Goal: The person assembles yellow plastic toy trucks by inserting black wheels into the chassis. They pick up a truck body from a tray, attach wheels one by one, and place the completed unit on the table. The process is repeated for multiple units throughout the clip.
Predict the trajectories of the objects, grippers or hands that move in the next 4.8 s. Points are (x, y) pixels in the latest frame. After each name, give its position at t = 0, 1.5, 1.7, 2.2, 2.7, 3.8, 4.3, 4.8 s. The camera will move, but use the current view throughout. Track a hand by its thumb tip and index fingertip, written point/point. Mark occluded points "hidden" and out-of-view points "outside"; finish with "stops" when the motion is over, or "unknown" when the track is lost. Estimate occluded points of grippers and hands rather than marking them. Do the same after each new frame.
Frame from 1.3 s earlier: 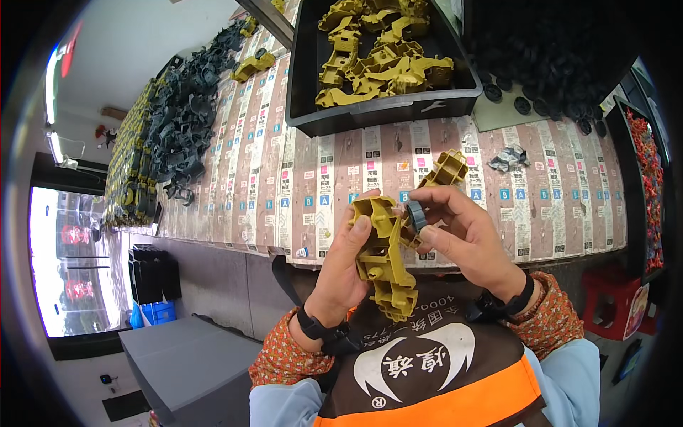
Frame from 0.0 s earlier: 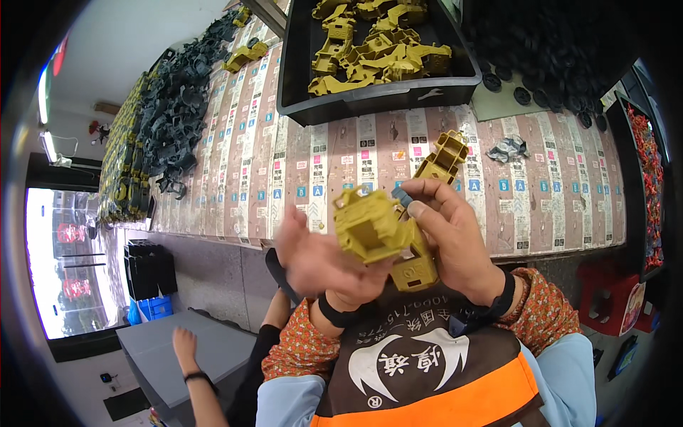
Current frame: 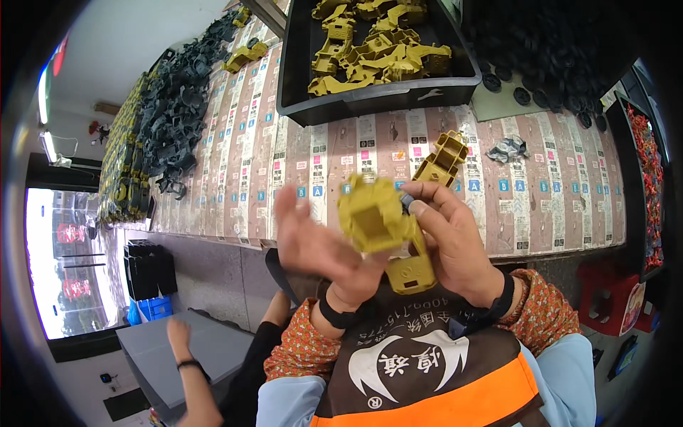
yellow toy truck body: (384, 233) (391, 235) (392, 233) (402, 228) (364, 199) (361, 191) (378, 196) (422, 229)
black toy wheel: (407, 202) (412, 201) (413, 201) (415, 201) (358, 151) (355, 146) hidden hidden
left hand: (396, 239)/(361, 195) (410, 234)/(365, 189) (413, 235)/(366, 187) (419, 225)/(382, 177) (341, 175)/(361, 167) (379, 180)/(341, 155) (409, 201)/(354, 159) (388, 237)/(398, 165)
right hand: (414, 203)/(404, 189) (422, 224)/(410, 187) (430, 250)/(410, 187) (449, 214)/(417, 176) (495, 85)/(492, 70) (434, 241)/(420, 205) (435, 259)/(417, 222) (475, 210)/(466, 167)

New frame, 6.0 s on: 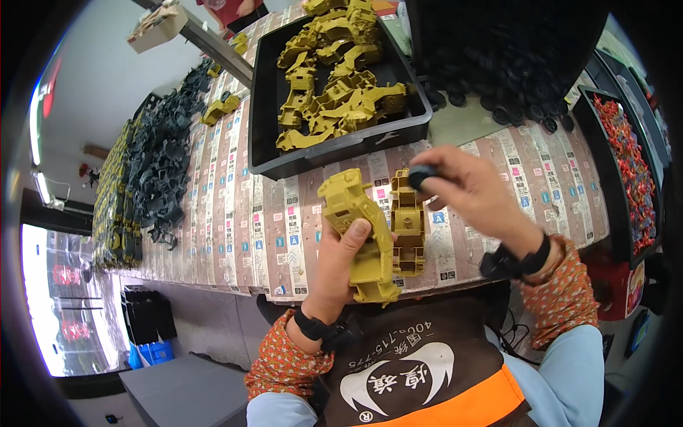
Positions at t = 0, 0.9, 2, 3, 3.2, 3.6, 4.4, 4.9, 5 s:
yellow toy truck body: (361, 235) (383, 245) (348, 242) (335, 226) (333, 228) (330, 240) (215, 135) (222, 82) (222, 82)
black toy wheel: hidden (352, 215) (318, 206) (288, 208) (280, 208) (280, 228) hidden hidden hidden
black toy wheel: (422, 176) (399, 209) (355, 198) (318, 174) (310, 179) hidden hidden hidden hidden
black toy wheel: hidden hidden (471, 138) (379, 246) (378, 244) hidden hidden hidden hidden
left hand: (365, 221)/(363, 202) (403, 243)/(361, 201) (354, 233)/(346, 211) (320, 210)/(330, 200) (323, 217)/(316, 200) (336, 249)/(277, 215) (216, 140)/(210, 137) (345, 114)/(345, 90) (369, 127)/(368, 99)
right hand: (427, 184)/(418, 165) (420, 238)/(402, 194) (478, 132)/(472, 129) (391, 262)/(371, 227) (393, 265)/(378, 227) (396, 291)/(358, 242) (460, 233)/(442, 222) (492, 215)/(477, 202) (491, 219)/(476, 206)

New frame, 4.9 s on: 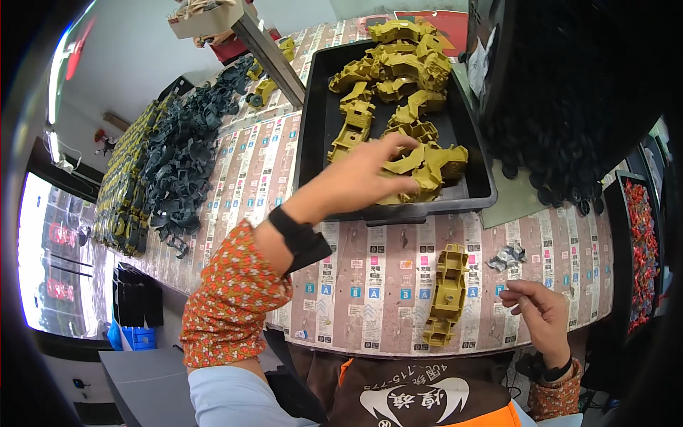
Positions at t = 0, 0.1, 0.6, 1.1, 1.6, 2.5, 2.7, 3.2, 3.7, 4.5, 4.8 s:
yellow toy truck body: (432, 168) (431, 170) (367, 102) (311, 262) (352, 308) (409, 322) (412, 328) (414, 328) (420, 329) (403, 309) (383, 296)
black toy wheel: hidden hidden hidden hidden (535, 220) (443, 293) (444, 293) (447, 296) (449, 304) (416, 265) (387, 249)
left hand: (409, 177)/(410, 146) (428, 192)/(429, 158) (360, 135)/(376, 104) (296, 277)/(328, 240) (355, 326)/(366, 259) (418, 320)/(414, 291) (425, 328)/(417, 293) (429, 328)/(420, 295) (438, 330)/(423, 294) (418, 306)/(411, 279) (387, 288)/(393, 274)
right hand: (522, 298)/(512, 285) (520, 302)/(509, 288) (546, 264)/(540, 254) (503, 169)/(506, 161) (544, 221)/(542, 209) (453, 305)/(445, 274) (451, 305)/(441, 276) (457, 304)/(448, 279) (456, 326)/(452, 288) (498, 198)/(495, 181) (498, 206)/(498, 188)

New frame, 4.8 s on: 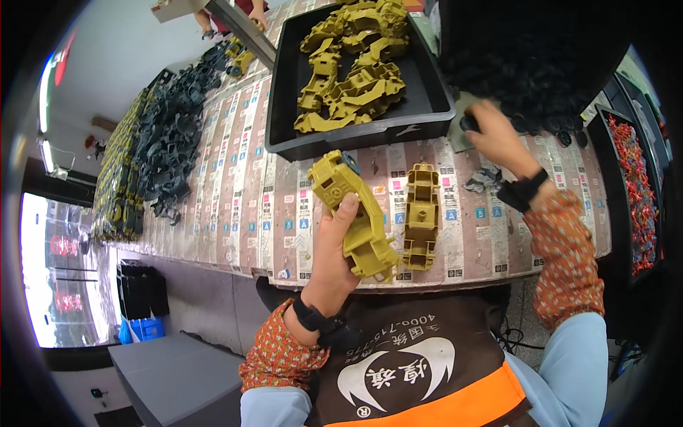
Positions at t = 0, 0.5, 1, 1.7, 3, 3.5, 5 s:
yellow toy truck body: (353, 216) (362, 209) (365, 213) (367, 225) (382, 235) (390, 238) (403, 233)
black toy wheel: (349, 163) (356, 154) (368, 166) (383, 179) hidden hidden hidden
black toy wheel: (470, 123) (411, 229) (402, 244) (388, 264) hidden hidden hidden
black toy wheel: hidden hidden hidden hidden (410, 191) (411, 200) (410, 210)
left hand: (352, 199)/(360, 192) (364, 195)/(360, 178) (376, 210)/(352, 184) (357, 215)/(366, 199) (355, 209)/(377, 187) (393, 222)/(367, 191) (405, 234)/(378, 190)
right hand: (469, 134)/(467, 118) (419, 248)/(406, 211) (423, 273)/(403, 222) (519, 126)/(520, 115) (417, 206)/(419, 187) (415, 214)/(415, 192) (544, 114)/(555, 102)

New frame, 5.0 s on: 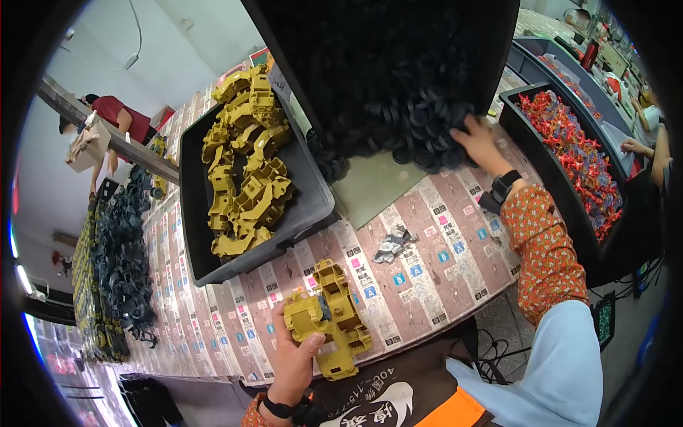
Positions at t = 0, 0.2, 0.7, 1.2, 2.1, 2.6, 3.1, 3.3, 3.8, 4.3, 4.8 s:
yellow toy truck body: (320, 333) (325, 334) (310, 347) (308, 343) (303, 327) (293, 328) (220, 316) (186, 268) (151, 218) stops
yellow toy truck body: (265, 205) (265, 205) (265, 205) (265, 205) (265, 205) (265, 205) (265, 205) (265, 205) (265, 200) (242, 201) (287, 340)
black toy wheel: (323, 307) (330, 308) (306, 318) (300, 313) (278, 307) hidden hidden hidden hidden hidden hidden
black toy wheel: hidden hidden hidden (436, 214) (343, 348) hidden hidden hidden hidden hidden hidden
left hand: (322, 334)/(292, 297) (330, 336)/(299, 297) (276, 337)/(296, 319) (263, 330)/(295, 315) (285, 325)/(258, 304) (298, 341)/(226, 325) (190, 307)/(199, 303) (170, 275)/(169, 274) (267, 205)/(258, 187) (224, 222)/(221, 204) (277, 350)/(289, 345)
right hand: (449, 132)/(458, 114) (417, 173)/(418, 148) (456, 189)/(449, 182) (444, 224)/(431, 205) (355, 359)/(334, 333) (364, 369)/(319, 338) (356, 351)/(334, 347) (388, 332)/(369, 330) (406, 322)/(388, 317) (457, 257)/(446, 247) (428, 228)/(432, 214)

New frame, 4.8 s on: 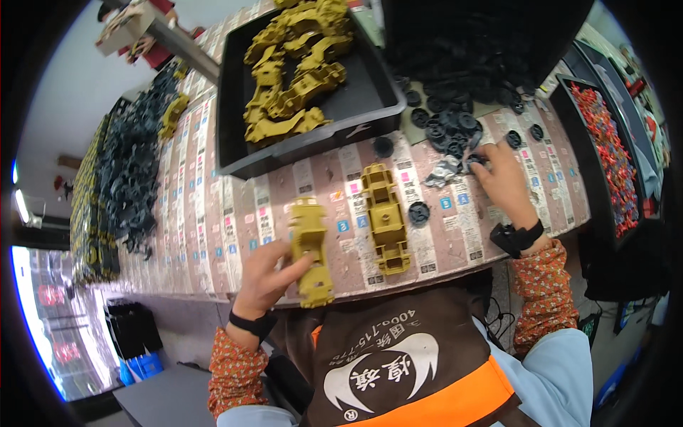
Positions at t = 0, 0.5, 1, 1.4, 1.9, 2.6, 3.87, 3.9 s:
yellow toy truck body: (311, 252) (340, 247) (307, 245) (345, 268) (354, 264) (376, 265) (320, 233) (320, 233)
black toy wheel: (477, 162) (470, 187) (445, 197) (363, 231) (375, 236) hidden (308, 192) (307, 192)
left hand: (294, 264)/(313, 257) (341, 250)/(329, 214) (293, 243)/(301, 195) (340, 254)/(337, 230) (373, 268)/(337, 224) (396, 280)/(357, 232) (330, 220)/(295, 201) (332, 221)/(290, 200)
right hand: (476, 167)/(481, 154) (478, 193)/(478, 180) (455, 212)/(445, 176) (376, 244)/(361, 207) (387, 258)/(375, 215) (405, 284)/(391, 223) (389, 261)/(378, 233) (390, 263)/(378, 235)

